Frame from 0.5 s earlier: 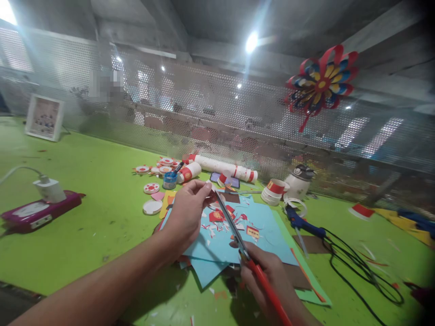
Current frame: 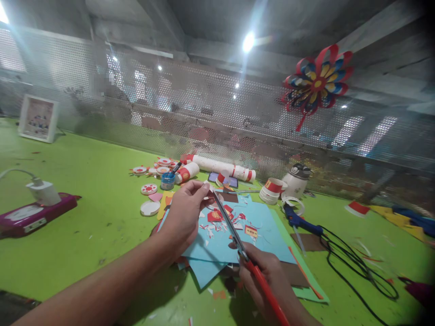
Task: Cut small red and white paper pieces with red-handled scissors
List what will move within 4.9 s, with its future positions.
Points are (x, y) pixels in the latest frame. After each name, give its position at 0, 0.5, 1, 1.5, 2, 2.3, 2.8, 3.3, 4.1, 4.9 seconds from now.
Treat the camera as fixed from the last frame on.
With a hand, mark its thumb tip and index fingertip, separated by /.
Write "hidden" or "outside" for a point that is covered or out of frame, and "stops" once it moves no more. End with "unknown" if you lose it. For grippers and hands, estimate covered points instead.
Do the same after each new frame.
red-handled scissors: (243, 254) (243, 251) (245, 252) (246, 254) (246, 253) (246, 253) (237, 271) (245, 251) stops
small red and white paper piece: (209, 187) (210, 187) (210, 187) (210, 187) (210, 187) (210, 187) (200, 183) (208, 183) (210, 186) (209, 186)
right hand: (240, 267)/(228, 253) (239, 264)/(229, 251) (240, 267)/(229, 253) (241, 269)/(230, 255) (243, 267)/(231, 255) (242, 269)/(230, 252) (237, 284)/(227, 275) (238, 264)/(228, 247) (238, 260)/(228, 254) (241, 264)/(237, 267)

